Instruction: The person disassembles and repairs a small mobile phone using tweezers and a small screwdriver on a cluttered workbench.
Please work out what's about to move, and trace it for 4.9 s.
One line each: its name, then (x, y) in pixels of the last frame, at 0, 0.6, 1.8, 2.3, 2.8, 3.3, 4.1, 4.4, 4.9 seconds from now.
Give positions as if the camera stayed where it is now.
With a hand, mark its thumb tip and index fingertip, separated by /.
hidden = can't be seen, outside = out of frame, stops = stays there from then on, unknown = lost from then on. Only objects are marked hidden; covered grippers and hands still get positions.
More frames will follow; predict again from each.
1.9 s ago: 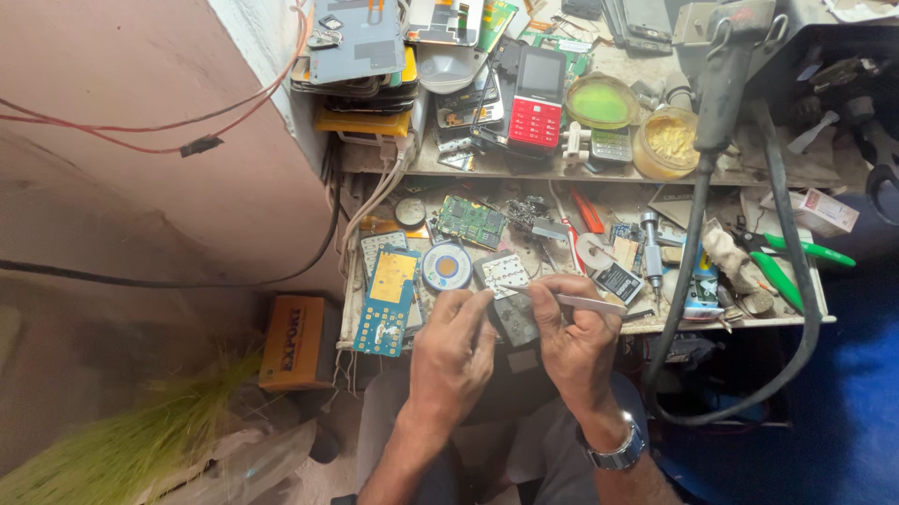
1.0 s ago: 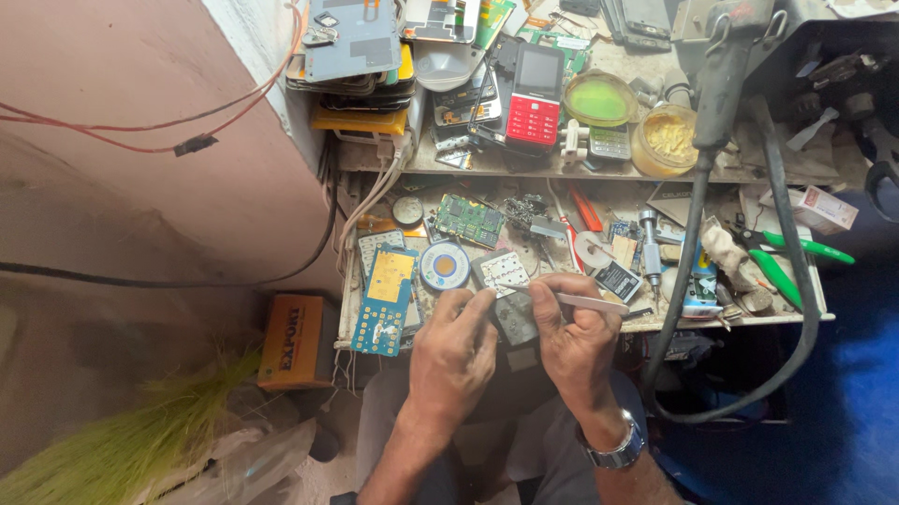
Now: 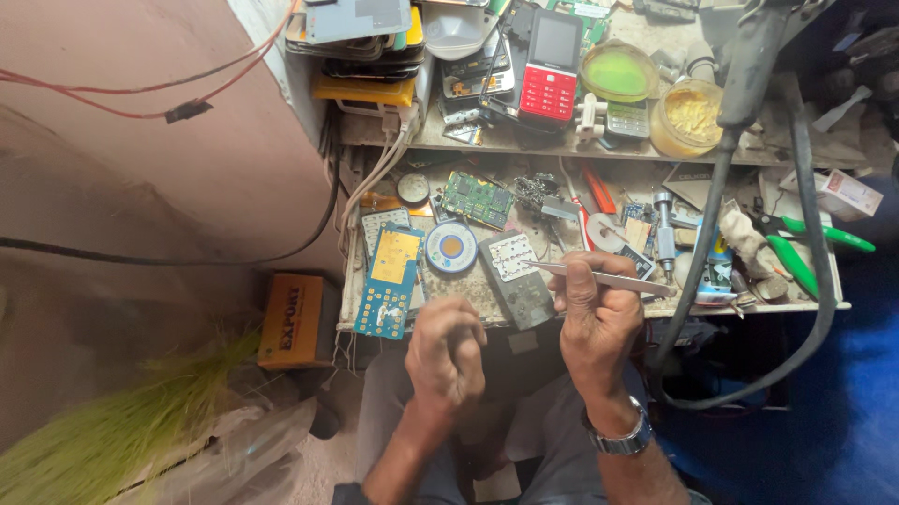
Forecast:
silver metal tweezers: (601, 278) (613, 291) (551, 335) (567, 340) (570, 347) (576, 350) (600, 279) (589, 279) (587, 281)
left hand: (469, 328)/(467, 316) (418, 438)/(408, 402) (426, 422)/(394, 375) (427, 422)/(394, 374) (427, 422)/(394, 375) (427, 423)/(395, 375) (427, 416)/(386, 364) stops
right hand: (575, 266)/(569, 264) (582, 289)/(586, 276) (514, 326)/(530, 316) (532, 327)/(546, 320) (570, 349)/(549, 322) (590, 363)/(553, 329) (572, 275)/(573, 265) (561, 274)/(565, 267) (553, 279)/(562, 264)

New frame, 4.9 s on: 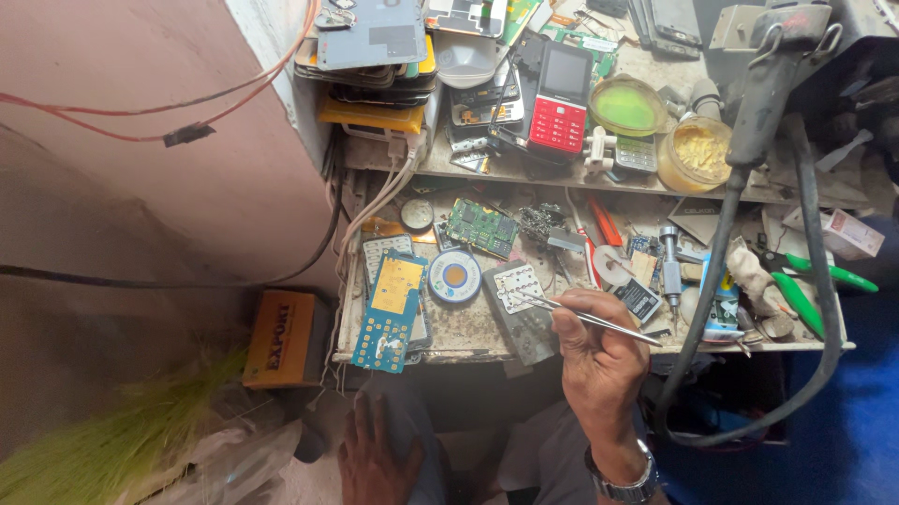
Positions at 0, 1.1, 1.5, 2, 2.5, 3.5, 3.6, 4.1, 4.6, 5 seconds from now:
silver metal tweezers: (591, 318) (590, 318) (623, 315) (622, 314) (621, 315) (629, 322) (630, 322) (621, 320) stops
right hand: (557, 316)/(566, 300) (559, 315)/(565, 304) (601, 309)/(597, 298) (600, 308)/(594, 300) (595, 307)/(588, 298) (596, 323)/(595, 310) (597, 325)/(595, 310) (595, 323)/(588, 308) stops

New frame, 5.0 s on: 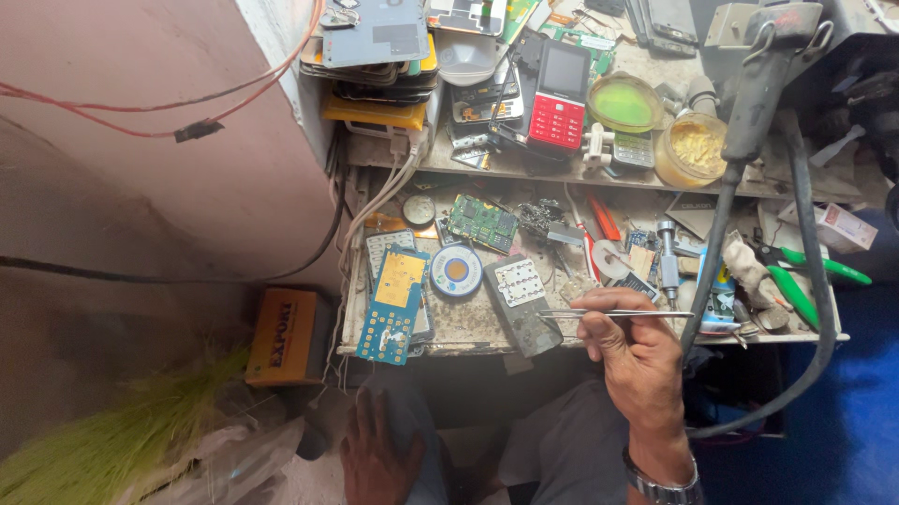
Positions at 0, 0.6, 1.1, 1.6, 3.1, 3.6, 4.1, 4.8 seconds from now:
silver metal tweezers: (615, 313) (614, 317) (614, 315) (617, 314) (611, 334) (616, 329) stops
right hand: (593, 319)/(586, 305) (590, 324)/(587, 308) (588, 321)/(585, 304) (592, 319)/(587, 304) (578, 332)/(584, 313) (584, 328)/(590, 313) (585, 328)/(589, 311) (591, 329)/(591, 313)

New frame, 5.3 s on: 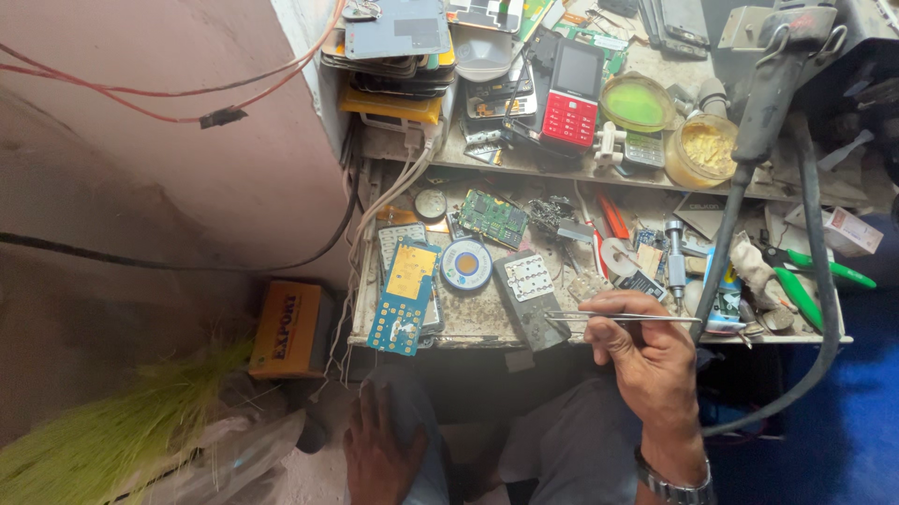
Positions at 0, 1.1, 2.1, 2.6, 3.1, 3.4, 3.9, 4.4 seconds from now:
silver metal tweezers: (624, 317) (624, 313) (637, 309) (629, 337) (635, 337) (657, 323) (634, 326) (625, 331)
right hand: (595, 326)/(592, 306) (600, 321)/(600, 302) (611, 312)/(607, 296) (589, 334)/(600, 317) (598, 332)/(607, 317) (619, 314)/(623, 304) (597, 318)/(609, 312) (594, 320)/(603, 313)

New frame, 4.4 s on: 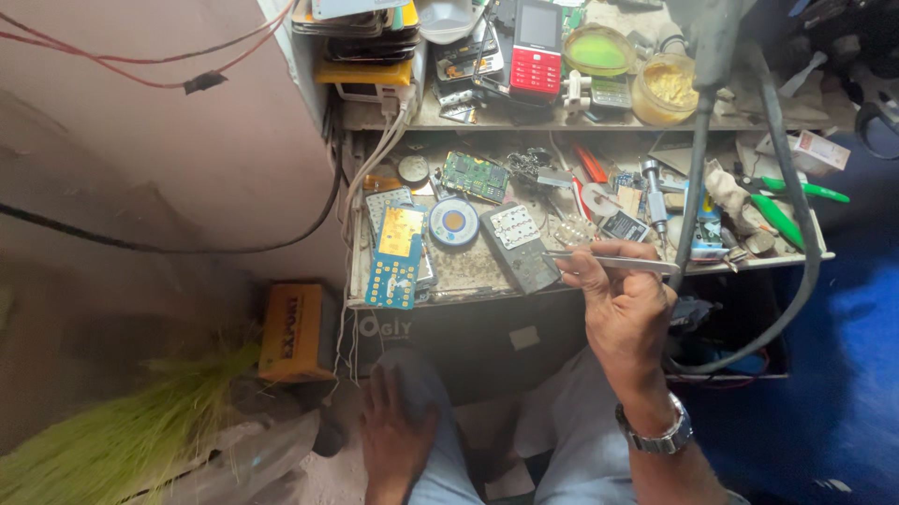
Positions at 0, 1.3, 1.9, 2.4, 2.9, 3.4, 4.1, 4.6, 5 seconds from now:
silver metal tweezers: (611, 261) (607, 267) (619, 264) (615, 249) (580, 238) (576, 236) (578, 255) (561, 275) (556, 279)
right hand: (580, 253)/(589, 248) (574, 261)/(587, 250) (586, 253)/(593, 250) (584, 237)/(584, 237) (549, 230)/(551, 230) (543, 230)/(546, 227) (542, 249)/(553, 247) (529, 272)/(543, 258) (524, 273)/(538, 261)

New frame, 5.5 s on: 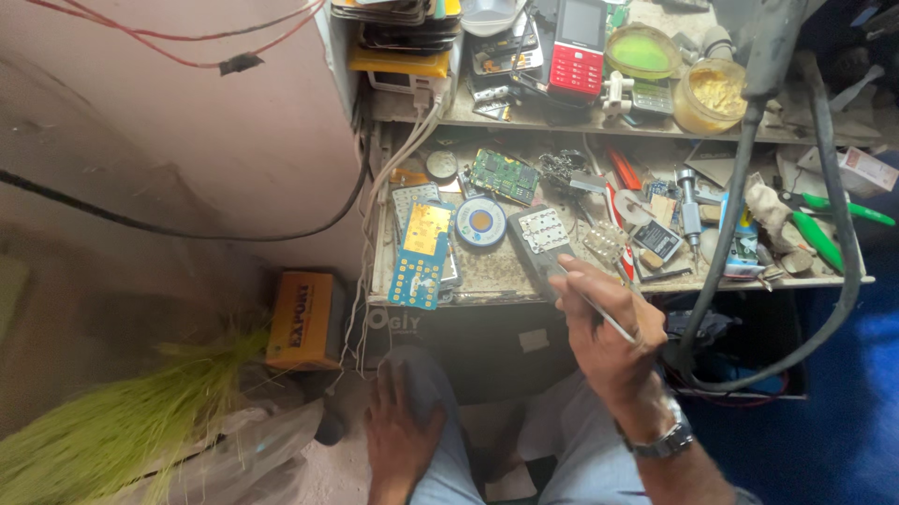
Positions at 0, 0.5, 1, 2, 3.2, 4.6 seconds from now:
silver metal tweezers: (594, 306) (572, 316) (568, 313) (562, 322) (611, 238) (611, 240)
left hand: (439, 407)/(397, 358) (440, 405)/(399, 363) (439, 409)/(398, 358) (522, 277)/(525, 264) (524, 298)/(534, 257) (524, 299)/(533, 253)
right hand: (561, 281)/(579, 269) (579, 304)/(561, 296) (582, 316)/(558, 301) (581, 323)/(554, 305) (581, 242)/(582, 232) (583, 242)/(583, 233)

